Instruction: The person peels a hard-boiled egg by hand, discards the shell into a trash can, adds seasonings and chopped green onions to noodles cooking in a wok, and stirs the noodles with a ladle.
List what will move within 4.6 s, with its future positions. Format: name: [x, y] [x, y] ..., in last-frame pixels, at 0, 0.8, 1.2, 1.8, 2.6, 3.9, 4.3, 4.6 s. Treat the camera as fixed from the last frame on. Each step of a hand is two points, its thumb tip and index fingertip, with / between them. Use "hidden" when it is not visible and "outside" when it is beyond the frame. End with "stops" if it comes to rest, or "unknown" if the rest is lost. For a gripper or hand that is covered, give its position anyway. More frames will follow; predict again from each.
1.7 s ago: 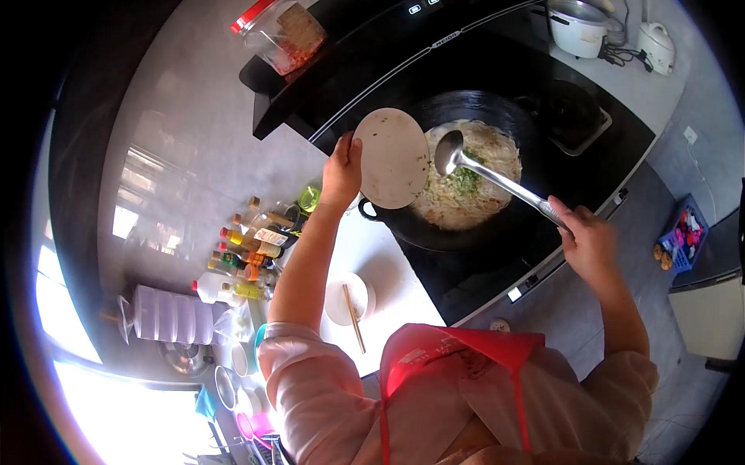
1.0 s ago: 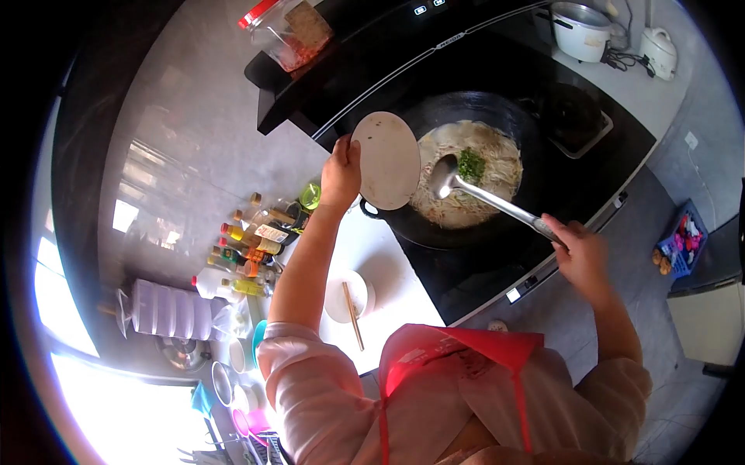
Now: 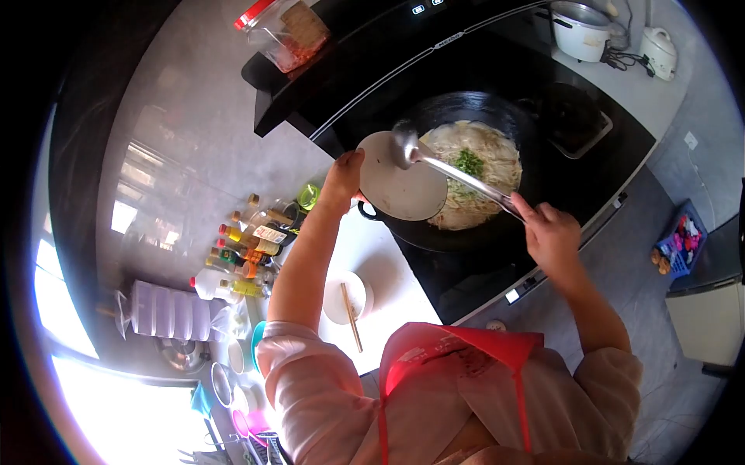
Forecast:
white plate: [402, 177] [382, 173] [375, 166] [373, 171] [357, 178] [258, 352] [245, 382] [237, 410]
metal ladle: [460, 177] [481, 185] [490, 184] [470, 186] [486, 198] [456, 170] [467, 218] [492, 225]
left hand: [359, 148]/[365, 153] [343, 149]/[347, 150] [329, 154]/[334, 154] [332, 163]/[332, 160] [318, 175]/[323, 173] [238, 376]/[246, 365] [231, 403]/[236, 392] [237, 431]/[234, 425]
right hand: [535, 220]/[518, 196] [546, 241]/[538, 209] [537, 243]/[535, 219] [525, 244]/[524, 211] [550, 250]/[544, 218] [492, 209]/[497, 184] [510, 260]/[512, 229] [534, 260]/[530, 237]

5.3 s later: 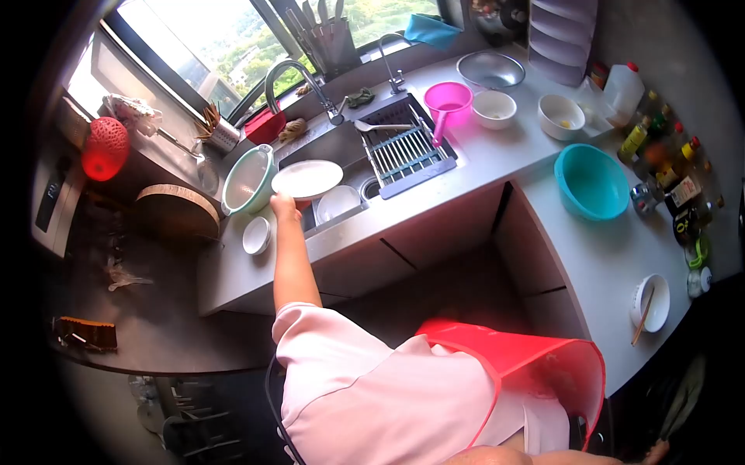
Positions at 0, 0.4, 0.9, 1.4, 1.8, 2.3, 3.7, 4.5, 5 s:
white plate: [307, 179] [332, 207] hidden hidden hidden hidden hidden hidden hidden
metal ladle: hidden hidden [668, 429] [678, 420] hidden [687, 415] hidden hidden [669, 447]
left hand: [283, 184]/[290, 182] [319, 200]/[327, 201] [365, 159]/[366, 158] [392, 106]/[392, 98] [664, 198]/[665, 190] [653, 291]/[656, 288] [626, 283]/[625, 277] [630, 280]/[629, 277] [624, 281]/[623, 279]
right hand: [660, 440]/[659, 441] [659, 439]/[660, 439] [645, 447]/[647, 451] [662, 436]/[667, 438] [681, 429]/[684, 429] unknown

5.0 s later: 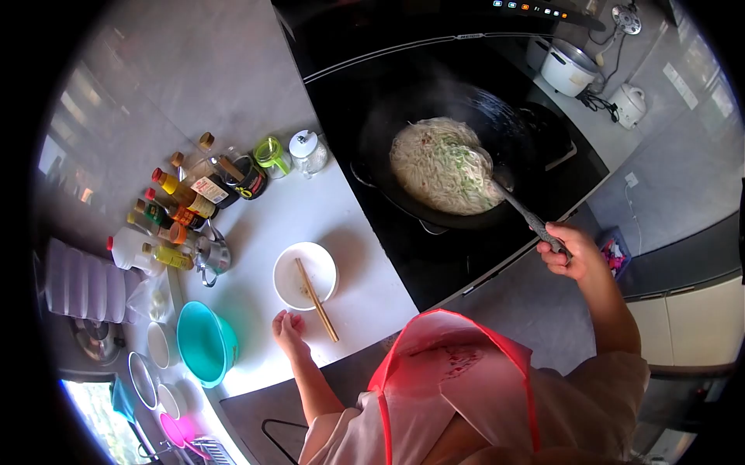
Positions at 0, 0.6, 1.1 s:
metal ladle: [518, 206] [478, 130] [478, 184]
right hand: [549, 224]/[542, 231] [508, 175]/[505, 175] [543, 227]/[530, 200]

